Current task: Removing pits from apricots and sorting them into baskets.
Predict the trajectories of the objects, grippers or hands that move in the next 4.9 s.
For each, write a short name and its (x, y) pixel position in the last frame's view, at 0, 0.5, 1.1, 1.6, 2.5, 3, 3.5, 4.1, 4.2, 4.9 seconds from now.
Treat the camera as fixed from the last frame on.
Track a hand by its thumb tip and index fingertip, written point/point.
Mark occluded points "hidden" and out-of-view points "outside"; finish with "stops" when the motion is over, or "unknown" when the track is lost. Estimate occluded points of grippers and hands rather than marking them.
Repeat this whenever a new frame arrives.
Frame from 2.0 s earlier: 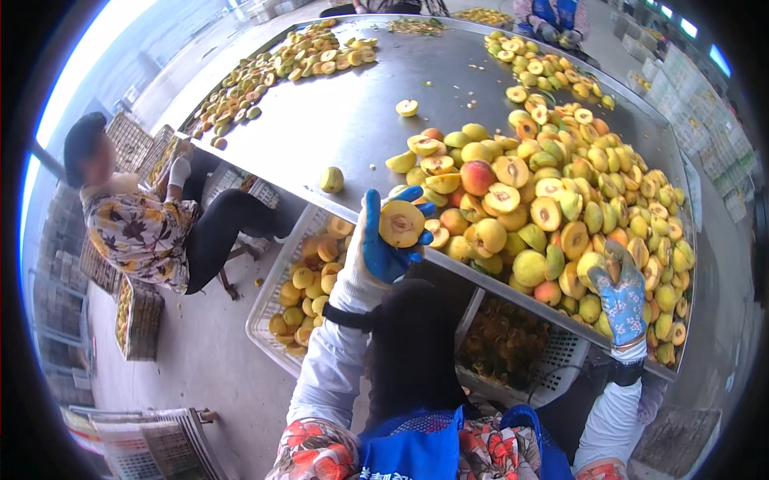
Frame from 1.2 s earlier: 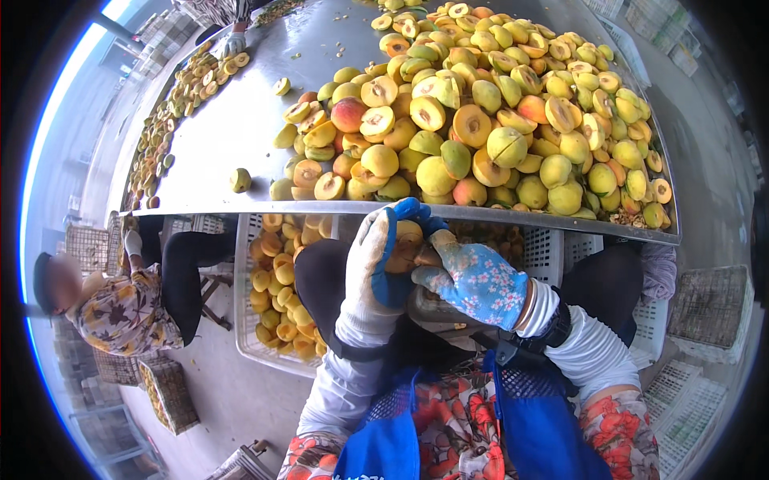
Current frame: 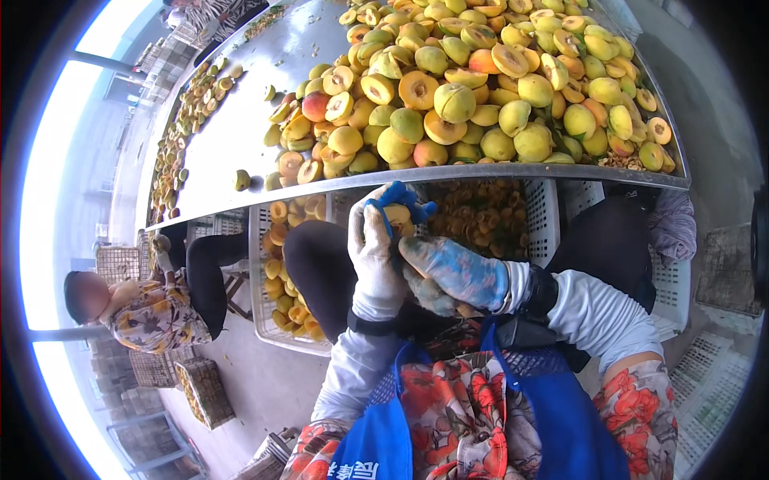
pitting knife with wooden handle: (421, 264) (428, 246) (444, 231) (479, 225) (463, 173) (435, 204) (430, 216) (439, 229) (439, 229) (443, 204)
yellow apricot half: (398, 220) (412, 200) (428, 189) hidden hidden hidden hidden hidden hidden hidden
pale yellow apricot half: (339, 107) (339, 107) (339, 107) (339, 107) (341, 104) (417, 193) (420, 197) (427, 192) (427, 192) (348, 213)
left hand: (365, 207)/(395, 189) (393, 194)/(410, 173) (388, 174)/(433, 163) (282, 206)/(269, 195) (357, 107)/(341, 94) (383, 163)/(422, 155) (397, 179)/(420, 168) (392, 183)/(429, 170) (395, 183)/(431, 171) (314, 198)/(336, 179)
right hand: (403, 239)/(410, 279) (422, 217)/(428, 262) (444, 209)/(434, 249) (484, 251)/(481, 236) (456, 193)/(453, 193) (429, 220)/(441, 197) (421, 234)/(426, 219) (431, 211)/(434, 244) (437, 210)/(438, 245) (447, 221)/(447, 240)

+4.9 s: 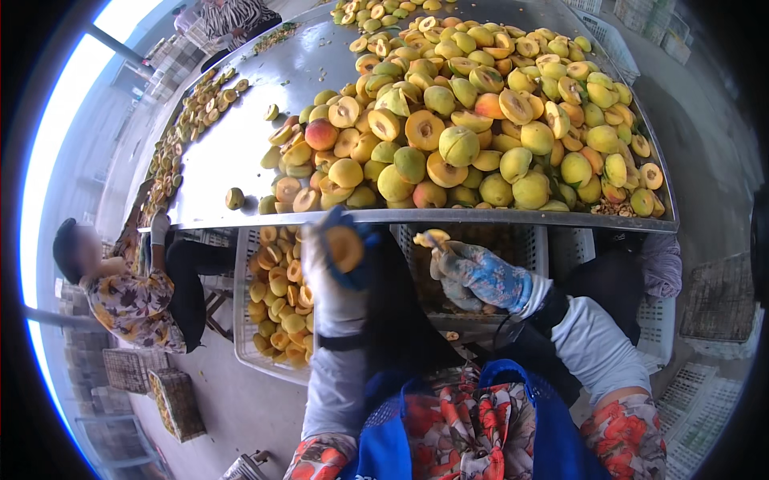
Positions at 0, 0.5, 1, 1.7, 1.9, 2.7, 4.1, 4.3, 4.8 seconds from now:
pitting knife with wooden handle: (439, 246) (463, 252) (436, 228) (447, 226) (450, 236) (434, 253) (432, 257) stops
greenish apricot half: (410, 164) (405, 165) (412, 222) (421, 233) (415, 238) (425, 233) stops
left hand: (310, 230)/(334, 212) (414, 193)/(410, 153) (380, 192)/(417, 182) (418, 226)/(421, 211) (391, 219)/(409, 204) (404, 223)/(421, 206) (404, 220)/(422, 205) (403, 221)/(423, 208) (412, 221)/(424, 205)
right hand: (441, 263)/(440, 281) (460, 265)/(470, 267) (436, 250)/(442, 230) (436, 253)/(433, 245) (434, 257)/(439, 238) (426, 274)/(432, 249) (422, 270)/(424, 270) (421, 269)/(420, 279) (421, 265)/(427, 291)

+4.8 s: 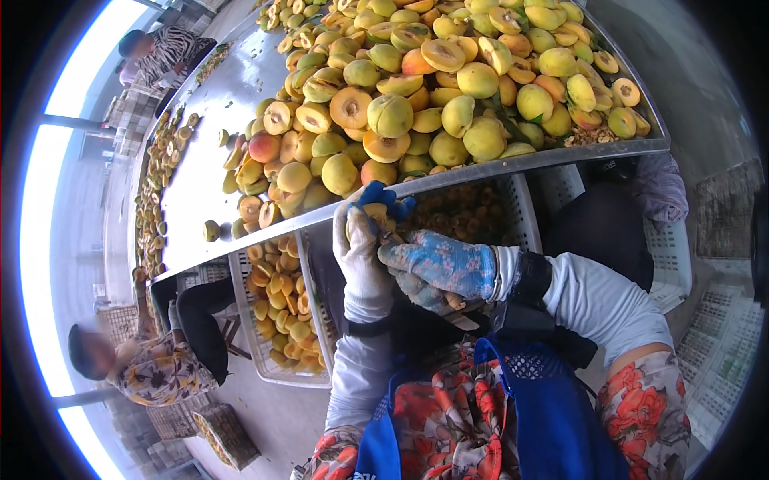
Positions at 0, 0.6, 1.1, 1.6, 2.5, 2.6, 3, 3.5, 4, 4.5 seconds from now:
pitting knife with wooden handle: (394, 245) (390, 253) (386, 248) (403, 229) (386, 232) (385, 232) (388, 244) (397, 249) (400, 238) (404, 220)
greenish apricot half: (374, 218) (379, 220) (338, 228) hidden hidden hidden hidden hidden hidden hidden
yellow apricot half: (293, 178) (293, 178) (293, 178) (292, 180) (369, 229) (369, 230) (375, 239) (385, 248) (384, 248) (383, 214)
left hand: (355, 210)/(368, 187) (352, 222)/(379, 189) (294, 225)/(325, 195) (309, 187)/(290, 162) (327, 211)/(375, 193) (327, 210)/(376, 194) (334, 203)/(397, 211) (398, 257)/(405, 226) (376, 217)/(402, 219) (380, 226)/(382, 183)
right hand: (379, 251)/(396, 276) (384, 250)/(396, 275) (391, 246)/(400, 271) (402, 250)/(410, 236) (388, 260)/(399, 229) (388, 261)/(399, 230) (389, 265)/(400, 228) (404, 269)/(413, 238) (402, 257)/(416, 232) (400, 241)/(403, 230)

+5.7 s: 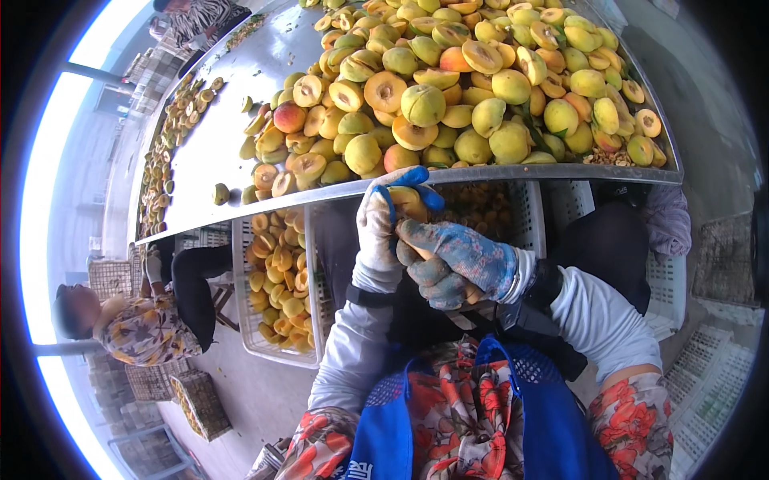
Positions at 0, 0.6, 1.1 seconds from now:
pitting knife with wooden handle: (419, 246) (445, 240) (460, 214)
yellow apricot half: (407, 205) (296, 239) hidden
left hand: (372, 195)/(415, 174) (269, 228)/(283, 211) (322, 164)/(300, 149)
right hand: (409, 227)/(410, 262) (435, 243)/(437, 243) (452, 226)/(463, 208)

